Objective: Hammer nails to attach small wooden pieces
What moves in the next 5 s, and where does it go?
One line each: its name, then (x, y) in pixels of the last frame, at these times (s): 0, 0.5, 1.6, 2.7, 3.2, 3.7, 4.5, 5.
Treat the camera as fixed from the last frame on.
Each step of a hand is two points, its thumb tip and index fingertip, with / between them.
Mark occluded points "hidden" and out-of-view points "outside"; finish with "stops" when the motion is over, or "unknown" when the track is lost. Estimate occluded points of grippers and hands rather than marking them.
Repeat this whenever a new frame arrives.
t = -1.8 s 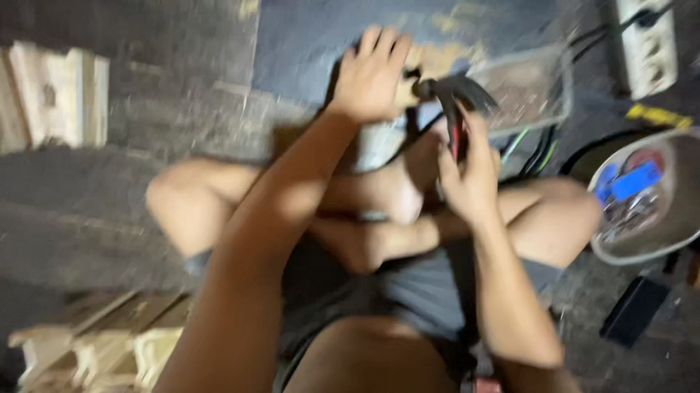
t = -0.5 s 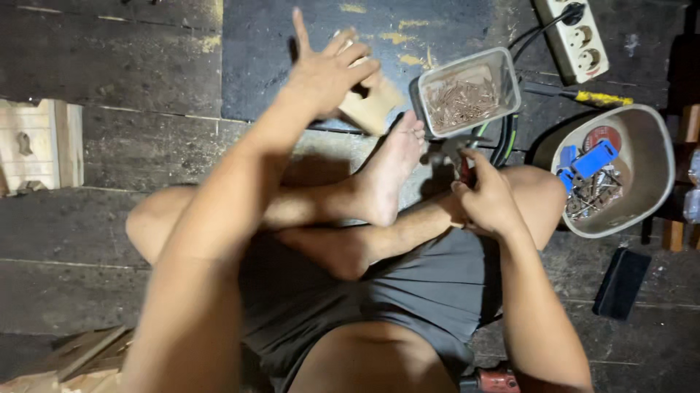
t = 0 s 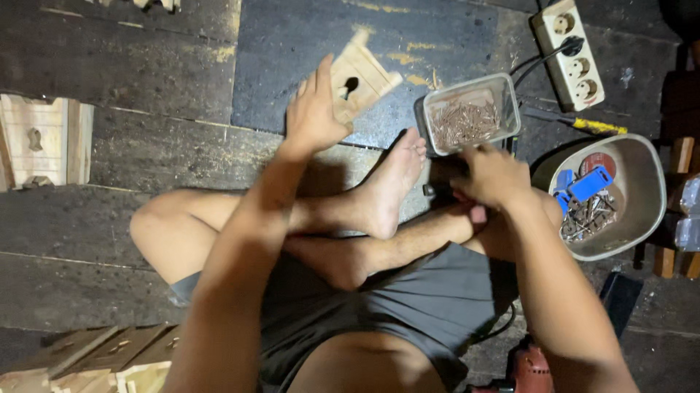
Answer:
claw hammer with red and black handle: (459, 196) (458, 187) (458, 187) (460, 190) (454, 192) (410, 146) (403, 151) (423, 155)
assembled wooden box with keyhole cutouts: (350, 85) (367, 113) (370, 111) (369, 116) (372, 117) (376, 113) (374, 113) (369, 111)
left hand: (347, 129)/(329, 59) (359, 148)/(363, 85) (367, 143)/(363, 85) (370, 146)/(362, 85) (369, 147)/(356, 85) (362, 140)/(356, 85) (348, 129)/(358, 87) (355, 134)/(353, 83)
right hand: (452, 183)/(464, 160) (458, 130)/(462, 126) (387, 134)/(380, 116) (451, 196)/(470, 179) (448, 212)/(455, 199) (404, 181)/(396, 141) (403, 183)/(407, 161) (400, 180)/(416, 142)

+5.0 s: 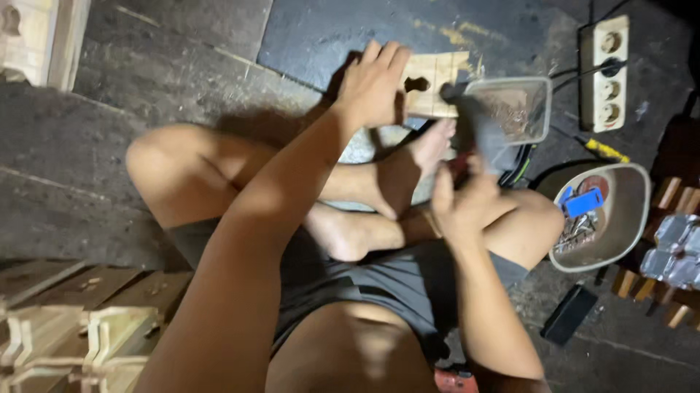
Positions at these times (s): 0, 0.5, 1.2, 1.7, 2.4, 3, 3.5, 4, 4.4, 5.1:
claw hammer with red and black handle: (468, 144) (483, 141) (477, 125) (474, 187) (488, 189) stops
assembled wooden box with keyhole cutouts: (419, 86) (426, 86) (429, 81) (419, 64) (463, 175) (440, 248) (358, 239) outside outside outside
left hand: (398, 106)/(412, 52) (409, 103)/(412, 60) (407, 103)/(413, 61) (421, 95)/(388, 51) (423, 212)/(434, 123) (396, 325)/(418, 165) (357, 244)/(378, 193) outside outside (4, 309)/outside
right hand: (442, 164)/(470, 130) (453, 172)/(477, 147) (443, 162)/(451, 147) (465, 200)/(468, 176) (414, 227)/(447, 174) (416, 255)/(468, 178) (380, 255)/(416, 172) (373, 215)/(383, 180) (373, 202)/(378, 178) (386, 189)/(390, 167)

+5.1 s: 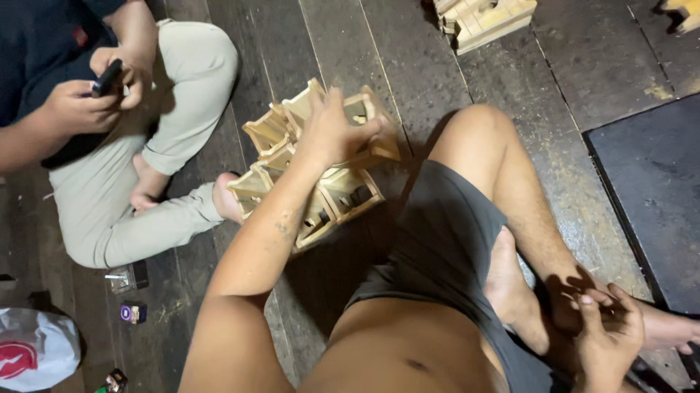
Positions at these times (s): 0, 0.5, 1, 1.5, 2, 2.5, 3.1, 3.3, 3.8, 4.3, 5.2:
assembled wooden box with keyhole cutouts: (363, 126) (382, 143) (389, 150) (378, 129) (350, 127) stops
wooden panel with keyhole cutout: (487, 15) (487, 15) (487, 15) (487, 15) (487, 15) outside outside (563, 25) (653, 88) stops
wooden panel with keyhole cutout: hidden hidden hidden hidden hidden (510, 19) (512, 23) (551, 46) hidden hidden hidden
narrow yellowish wooden side panel: (684, 15) (684, 15) (684, 15) (684, 15) (684, 15) (684, 15) (684, 15) (684, 15) (684, 15) outside outside
left hand: (386, 119)/(341, 94) (411, 135)/(376, 117) (404, 184)/(395, 122) (385, 153)/(357, 97) (388, 152)/(355, 88) (488, 41)/outside (490, 31)/outside (530, 63)/(552, 15) (655, 59)/(664, 37) (683, 28)/outside outside
right hand: (585, 296)/(610, 286) (579, 294)/(603, 284) (581, 293)/(605, 282) (579, 296)/(603, 286) (586, 300)/(608, 290) (597, 296)/(618, 289) (606, 297)/(624, 293) (607, 295)/(624, 290) (602, 293)/(618, 286) (599, 290)/(615, 282) (595, 290)/(609, 283)

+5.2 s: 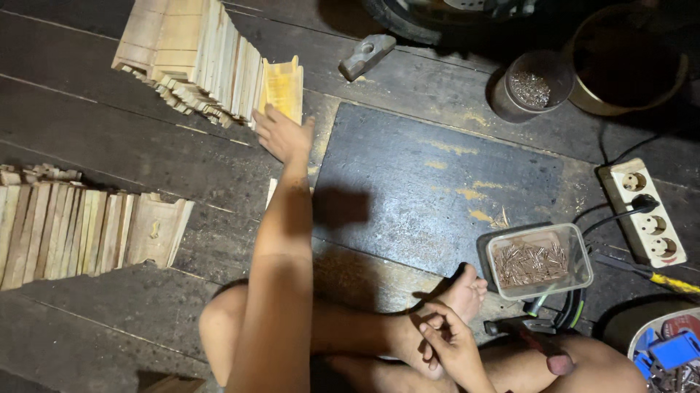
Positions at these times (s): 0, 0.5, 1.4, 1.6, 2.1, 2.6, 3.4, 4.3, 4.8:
wooden panel with keyhole cutout: (272, 192) (272, 192) (272, 192) (272, 192) (280, 218) (312, 205) (432, 238) (428, 246) (432, 249)
narrow yellowish wooden side panel: (282, 92) (330, 105) (389, 152) (389, 153) (377, 161) (396, 232) (433, 246) (428, 257) hidden
narrow yellowish wooden side panel: hidden (336, 110) (398, 162) (397, 164) (384, 170) stops
left hand: (311, 118)/(267, 107) (338, 136)/(310, 110) (389, 187)/(377, 150) (388, 189)/(377, 146) (286, 226)/(261, 205) (325, 226)/(304, 206) (407, 259)/(424, 230) (403, 258)/(397, 252) (422, 266)/(434, 245)
right hand: (421, 327)/(424, 308) (417, 329)/(418, 308) (416, 331)/(418, 310) (415, 330)/(416, 309) (385, 189)/(378, 140) (408, 243)/(406, 219) (450, 258)/(462, 245) (453, 272)/(469, 269) (451, 272)/(470, 268)

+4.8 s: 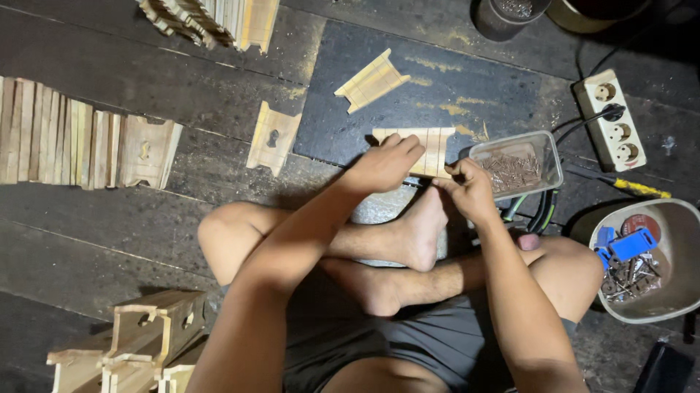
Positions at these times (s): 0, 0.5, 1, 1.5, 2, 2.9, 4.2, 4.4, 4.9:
small nails: hidden hidden hidden hidden hidden (508, 163) (479, 177) (456, 180) (445, 176)
right hand: (436, 181)/(453, 175) (435, 183)/(451, 175) (440, 180)/(448, 173) (439, 181)/(447, 172) (438, 182)/(447, 175) (496, 161)/(499, 161) (486, 171)/(485, 160) (470, 177)/(465, 171) (461, 173)/(462, 168)

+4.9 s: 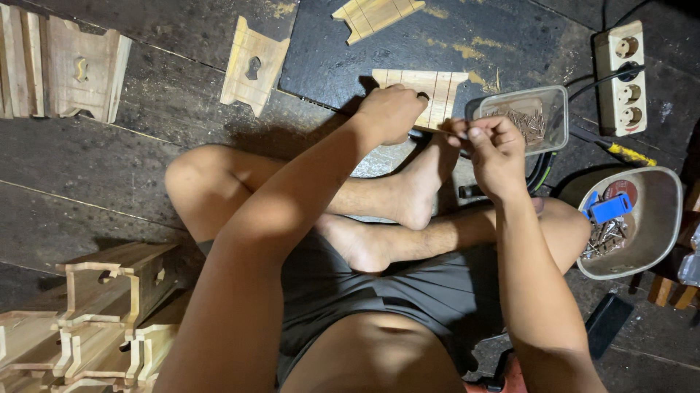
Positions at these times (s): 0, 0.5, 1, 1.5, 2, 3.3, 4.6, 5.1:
claw hammer with red and black handle: (477, 192) (477, 192) (477, 192) (477, 192) (497, 200) (464, 147) (484, 153) (470, 156)
small nails: (453, 131) (444, 120) (435, 120) (437, 120) hidden hidden hidden hidden
right hand: (472, 129)/(473, 123) (442, 122)/(448, 119) (448, 128)/(441, 124) (457, 136)/(451, 119) (500, 203)/(505, 169) (458, 178)/(475, 144) (464, 180)/(487, 145) (460, 182)/(473, 156)

